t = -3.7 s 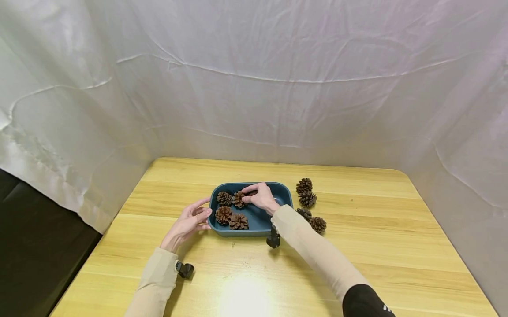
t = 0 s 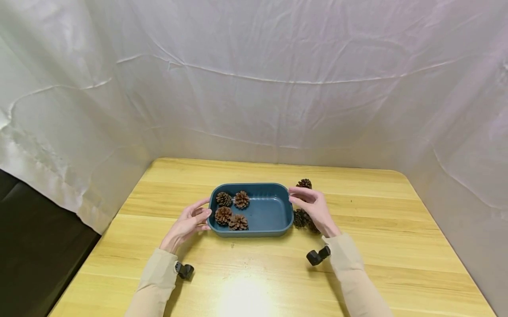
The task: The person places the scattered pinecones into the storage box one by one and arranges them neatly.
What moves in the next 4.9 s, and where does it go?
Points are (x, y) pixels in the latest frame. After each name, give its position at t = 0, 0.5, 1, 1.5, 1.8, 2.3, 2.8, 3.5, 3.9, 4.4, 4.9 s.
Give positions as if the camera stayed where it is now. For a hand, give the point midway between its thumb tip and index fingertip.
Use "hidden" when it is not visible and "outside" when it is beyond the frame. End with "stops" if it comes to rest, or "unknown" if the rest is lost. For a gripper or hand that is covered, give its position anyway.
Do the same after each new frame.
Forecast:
right hand: (292, 194) (310, 200) (319, 210) (322, 216) (322, 219) (321, 223) (321, 224) (320, 225) (320, 225) (322, 224) (322, 220)

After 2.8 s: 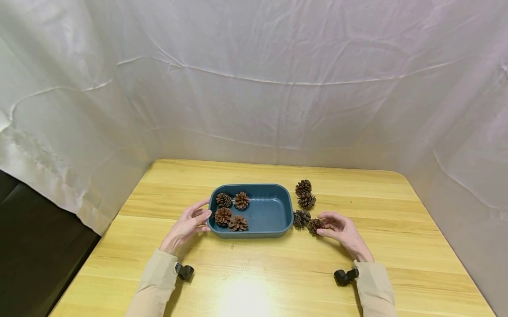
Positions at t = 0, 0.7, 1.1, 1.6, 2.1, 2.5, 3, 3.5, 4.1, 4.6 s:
brown pinecone: (316, 227) (316, 227) (316, 227) (318, 226) (319, 222) (318, 216) (313, 208) (308, 202) (303, 194) hidden
right hand: (321, 225) (320, 226) (320, 226) (322, 225) (322, 221) (321, 215) (317, 208) (312, 201) (306, 193) unknown

